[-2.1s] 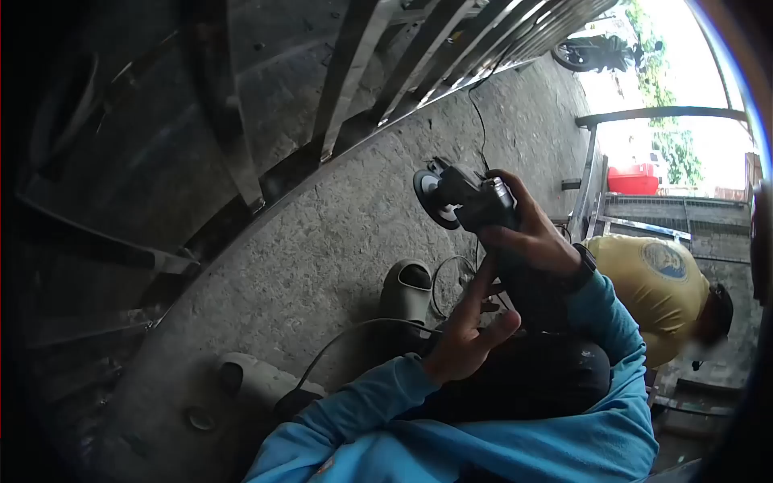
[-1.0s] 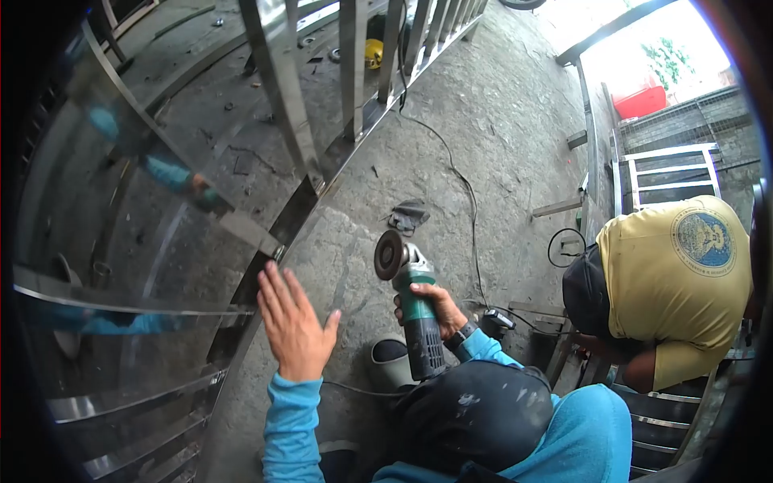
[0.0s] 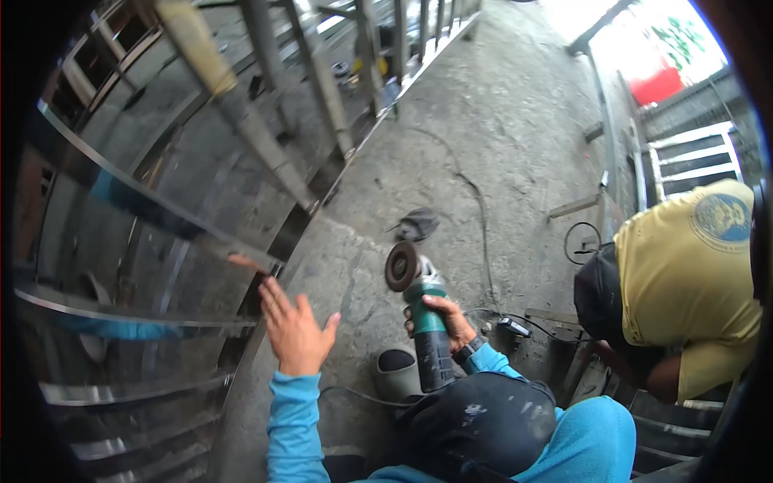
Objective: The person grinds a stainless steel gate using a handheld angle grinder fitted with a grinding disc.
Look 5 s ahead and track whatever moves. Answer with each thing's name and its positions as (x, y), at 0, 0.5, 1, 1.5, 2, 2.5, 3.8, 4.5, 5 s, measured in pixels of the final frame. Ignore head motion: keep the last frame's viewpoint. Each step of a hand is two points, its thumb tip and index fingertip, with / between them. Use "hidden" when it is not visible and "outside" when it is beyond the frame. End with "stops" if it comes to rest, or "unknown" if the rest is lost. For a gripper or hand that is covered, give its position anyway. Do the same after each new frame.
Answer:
green corded angle grinder: (424, 310) (425, 304) (441, 282) (438, 291) (415, 278) (357, 270) (347, 268) (337, 257) (338, 259)
left hand: (334, 316)/(295, 299) (356, 261)/(317, 239) (433, 387)/(416, 353) (339, 260)/(297, 218) (423, 339)/(405, 305) (418, 362)/(386, 289) (402, 367)/(382, 290) (390, 349)/(376, 280) (394, 356)/(368, 279)
right hand: (425, 297)/(410, 299) (428, 296)/(411, 296) (449, 267)/(427, 264) (443, 275)/(427, 274) (400, 288)/(407, 224) (353, 282)/(325, 218) (346, 285)/(316, 224) (335, 271)/(309, 211) (336, 274)/(309, 213)

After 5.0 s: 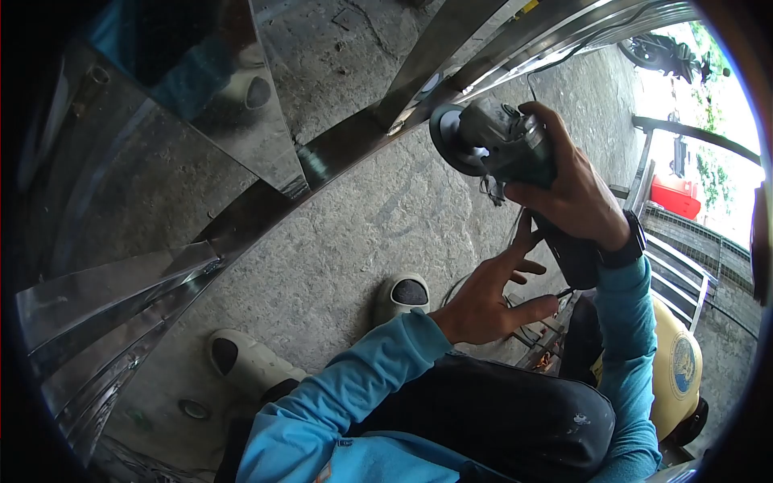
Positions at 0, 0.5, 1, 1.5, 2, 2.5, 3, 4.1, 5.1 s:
green corded angle grinder: (531, 176) (538, 178) (534, 167) (538, 171) (548, 221) (581, 226) (640, 198) (672, 203) (631, 170)
left hand: (552, 312)/(525, 212) (558, 315)/(536, 208) (559, 299)/(528, 199) (561, 303)/(531, 204) (540, 320)/(526, 244) (487, 275)/(481, 232) (594, 235)/(620, 202) (513, 161)/(512, 104) (540, 112)/(539, 88)
right hand: (514, 189)/(529, 107) (525, 195)/(528, 106) (520, 182)/(522, 96) (521, 187)/(525, 101) (528, 230)/(548, 160) (590, 213)/(598, 197) (657, 184)/(648, 178) (687, 187)/(673, 183) (639, 164)/(627, 162)

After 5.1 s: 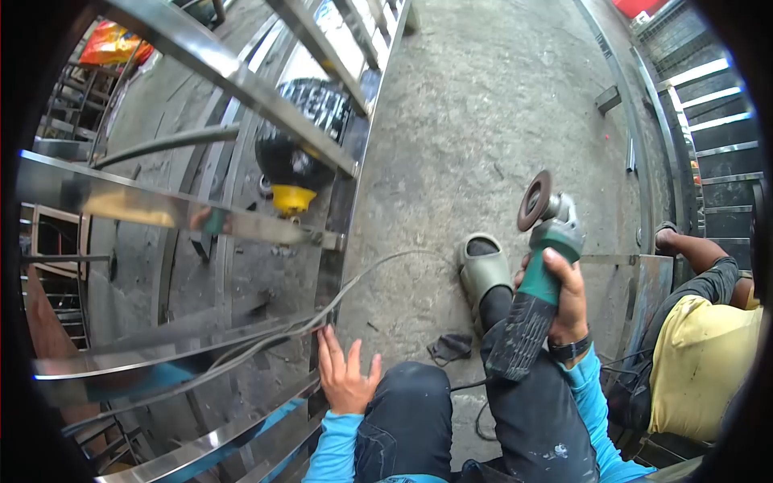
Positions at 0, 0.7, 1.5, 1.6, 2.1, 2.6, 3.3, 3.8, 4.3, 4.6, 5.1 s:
green corded angle grinder: (543, 273) (563, 257) (552, 261) (550, 263) (547, 266) (542, 273) (599, 444) hidden (452, 465) (400, 477) (360, 432)
left hand: (376, 358)/(355, 341) (372, 358)/(345, 355) (440, 303)/(402, 273) (442, 246)/(401, 212) (417, 219)/(373, 198) (412, 221)/(376, 199) (454, 360)/(412, 312) outside unknown
right hand: (549, 251)/(540, 242) (569, 235)/(556, 235) (560, 236)/(541, 248) (559, 237)/(538, 251) (554, 240)/(536, 252) (550, 249)/(531, 257) (648, 434)/(622, 407) unknown

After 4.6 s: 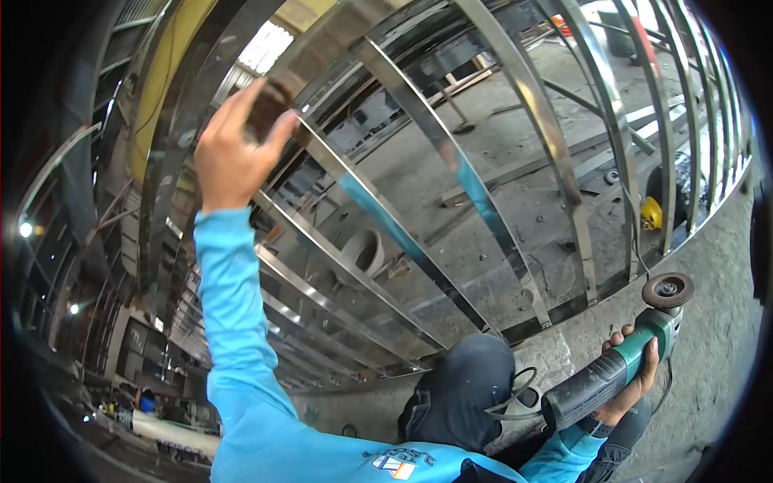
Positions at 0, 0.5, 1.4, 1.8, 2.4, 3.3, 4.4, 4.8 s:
green corded angle grinder: (628, 354) (619, 322) (516, 386) (382, 420) (235, 410) (237, 304) (283, 269) (280, 270)
left hand: (286, 112)/(261, 78) (300, 103)/(278, 68) (217, 211)/(196, 189) (227, 199)/(208, 178) (198, 240)/(193, 224) (270, 385)/(239, 360) (323, 354)/(297, 291) (313, 339)/(292, 284)
right hand: (656, 339)/(638, 327) (638, 302)/(623, 300) (540, 378)/(527, 357) (383, 423)/(390, 397) (210, 408)/(222, 381) (217, 320)/(238, 263) (254, 287)/(274, 219) (257, 278)/(274, 217)

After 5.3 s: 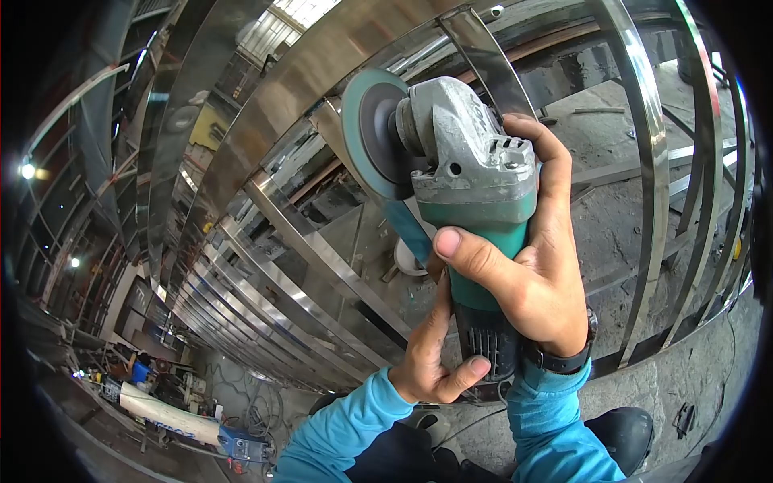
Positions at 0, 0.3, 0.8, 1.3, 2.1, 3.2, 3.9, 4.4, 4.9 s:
green corded angle grinder: (476, 229) (473, 222) (477, 221) (474, 224) (487, 215) (468, 220) (468, 220) (484, 211) (487, 220)
left hand: (483, 362)/(446, 267) (482, 367)/(442, 266) (490, 361)/(453, 266) (485, 364)/(477, 281) (496, 360)/(481, 263) unknown
right hand: (446, 238)/(514, 119) (445, 239)/(513, 116) (443, 245)/(511, 113) (432, 257)/(510, 125) (425, 241)/(508, 107) (421, 238)/(505, 105) (423, 236)/(503, 100) (426, 237)/(509, 102) (426, 249)/(512, 112)

